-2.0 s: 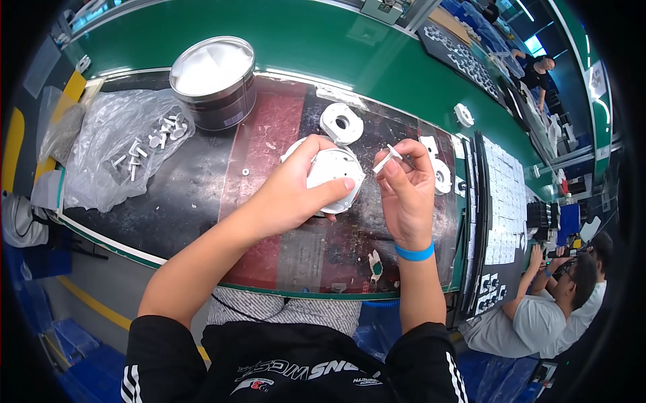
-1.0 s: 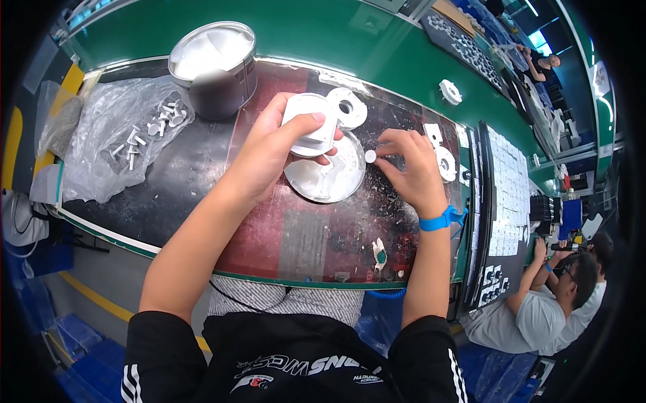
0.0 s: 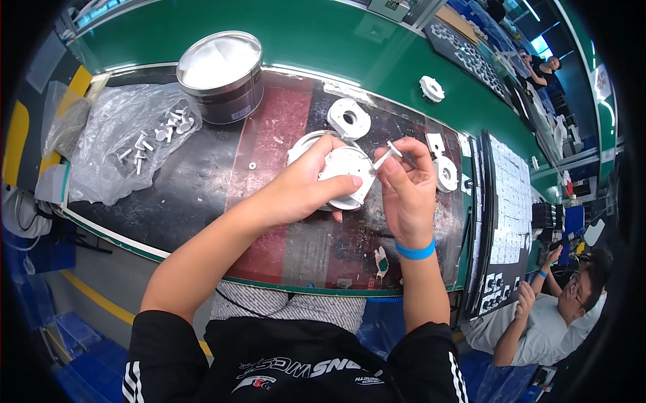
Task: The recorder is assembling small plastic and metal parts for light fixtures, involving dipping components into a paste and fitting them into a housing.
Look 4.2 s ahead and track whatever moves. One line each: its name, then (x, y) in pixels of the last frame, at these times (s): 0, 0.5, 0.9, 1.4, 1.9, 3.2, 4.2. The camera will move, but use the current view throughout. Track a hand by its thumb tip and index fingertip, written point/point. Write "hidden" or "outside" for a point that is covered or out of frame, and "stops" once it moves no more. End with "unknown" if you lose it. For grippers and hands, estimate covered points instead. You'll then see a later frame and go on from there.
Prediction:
white round plastic housing: (346, 177) (352, 182) (356, 184) (381, 65) (325, 49) (134, 18) (134, 18)
white round plastic housing: (431, 89) (431, 89) (431, 89) (431, 89) (431, 89) (328, 125) (324, 143)
small white flat-headed pin: (387, 155) (382, 152) (367, 159) hidden hidden hidden hidden
square metal plate with black hub: (466, 184) (466, 184) (466, 184) (466, 184) (466, 184) (466, 184) (403, 158)
left hand: (362, 179)/(355, 161) (365, 184)/(357, 164) (360, 182)/(357, 161) (364, 64)/(354, 59) (326, 42)/(325, 27) (279, 93)/(313, 75) (331, 140)/(329, 90)
right hand: (390, 165)/(396, 143) (383, 161)/(393, 144) (385, 172)/(374, 156) (419, 143)/(426, 128) (392, 141)/(392, 132) (411, 146)/(418, 139) (414, 174)/(426, 139)

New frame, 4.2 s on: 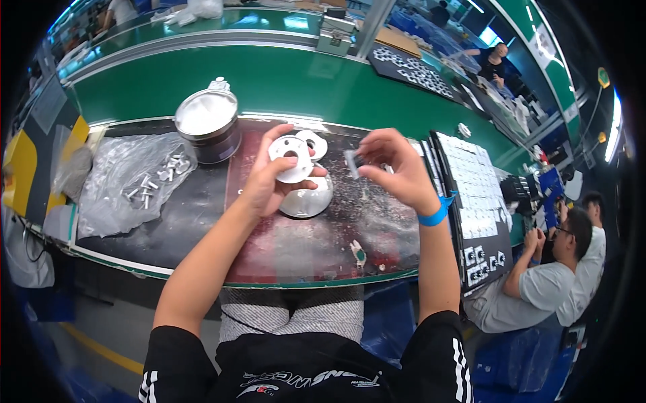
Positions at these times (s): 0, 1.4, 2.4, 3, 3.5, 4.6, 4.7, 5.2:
white round plastic housing: (290, 159) (284, 168) (303, 177) (300, 170) (299, 165) (290, 139) (287, 139) (266, 132)
square metal plate with black hub: (352, 163) (317, 164) (314, 173) (306, 169) (302, 161) hidden hidden hidden
left hand: (296, 159)/(290, 126) (300, 170)/(293, 151) (296, 155)/(309, 162) (287, 154)/(307, 151) (280, 141)/(305, 146) (288, 135)/(287, 128) (287, 134)/(286, 127) (264, 126)/(269, 117)
right hand: (363, 173)/(366, 145) (319, 182)/(330, 137) (315, 190)/(319, 160) (313, 188)/(311, 168) (316, 176)/(315, 150) (178, 172)/(174, 170) (175, 170)/(168, 169) (171, 174)/(164, 170)

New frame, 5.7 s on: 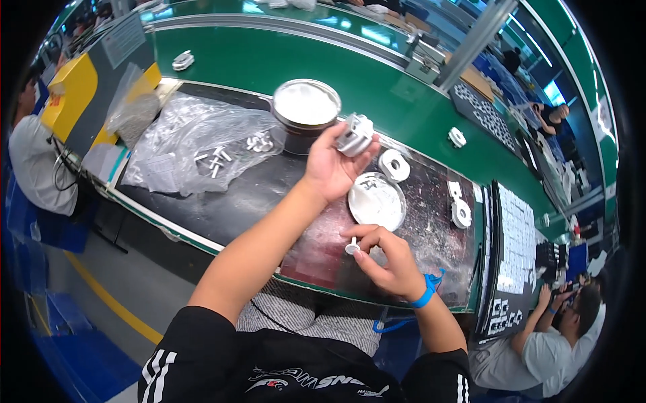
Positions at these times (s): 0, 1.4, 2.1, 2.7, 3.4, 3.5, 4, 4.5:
small white flat-headed pin: (352, 246) (364, 190) (369, 193) (369, 196) (370, 194) (368, 194) (368, 195) (373, 194)
left hand: (340, 124)/(365, 128) (331, 130)/(378, 130) (337, 137)/(380, 136) (334, 132)/(381, 136) (326, 131)/(375, 130) (327, 132)/(375, 131) (332, 130)/(379, 136) (322, 128)/(372, 127)
right hand: (356, 255)/(362, 249) (370, 193)/(360, 203) (374, 193)/(362, 208) (375, 194)/(361, 210) (376, 192)/(363, 205) (373, 193)/(360, 206) (374, 194)/(361, 209) (381, 191)/(365, 206)

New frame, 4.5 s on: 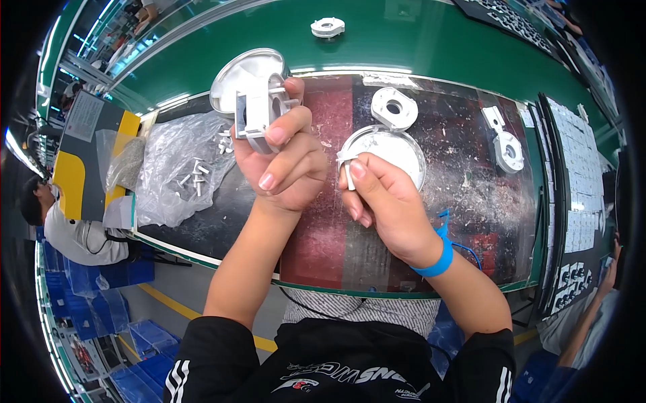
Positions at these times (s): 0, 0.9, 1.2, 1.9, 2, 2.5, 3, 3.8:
white round plastic housing: (258, 112) (276, 115) (250, 110) (260, 109) (259, 107) (293, 103) (281, 100) (285, 101)
square metal plate with black hub: (240, 114) (259, 119) (232, 113) (244, 112) (244, 110) (279, 102) (265, 99) (269, 99)
small white flat-headed pin: (347, 168) (342, 173) (349, 169) (344, 177) (349, 175) (413, 151) (419, 179) (412, 185)
left hand: (225, 120)/(297, 79) (239, 116)/(309, 82) (222, 119)/(280, 80) (230, 114)/(285, 81) (231, 111)/(283, 79) (260, 99)/(302, 87) (247, 98)/(290, 80) (250, 101)/(312, 72)
right hand: (356, 162)/(342, 188) (348, 171)/(333, 192) (359, 160)/(343, 186) (351, 173)/(338, 197) (359, 175)/(347, 192) (426, 156)/(424, 150) (432, 181)/(431, 170) (426, 186)/(425, 179)

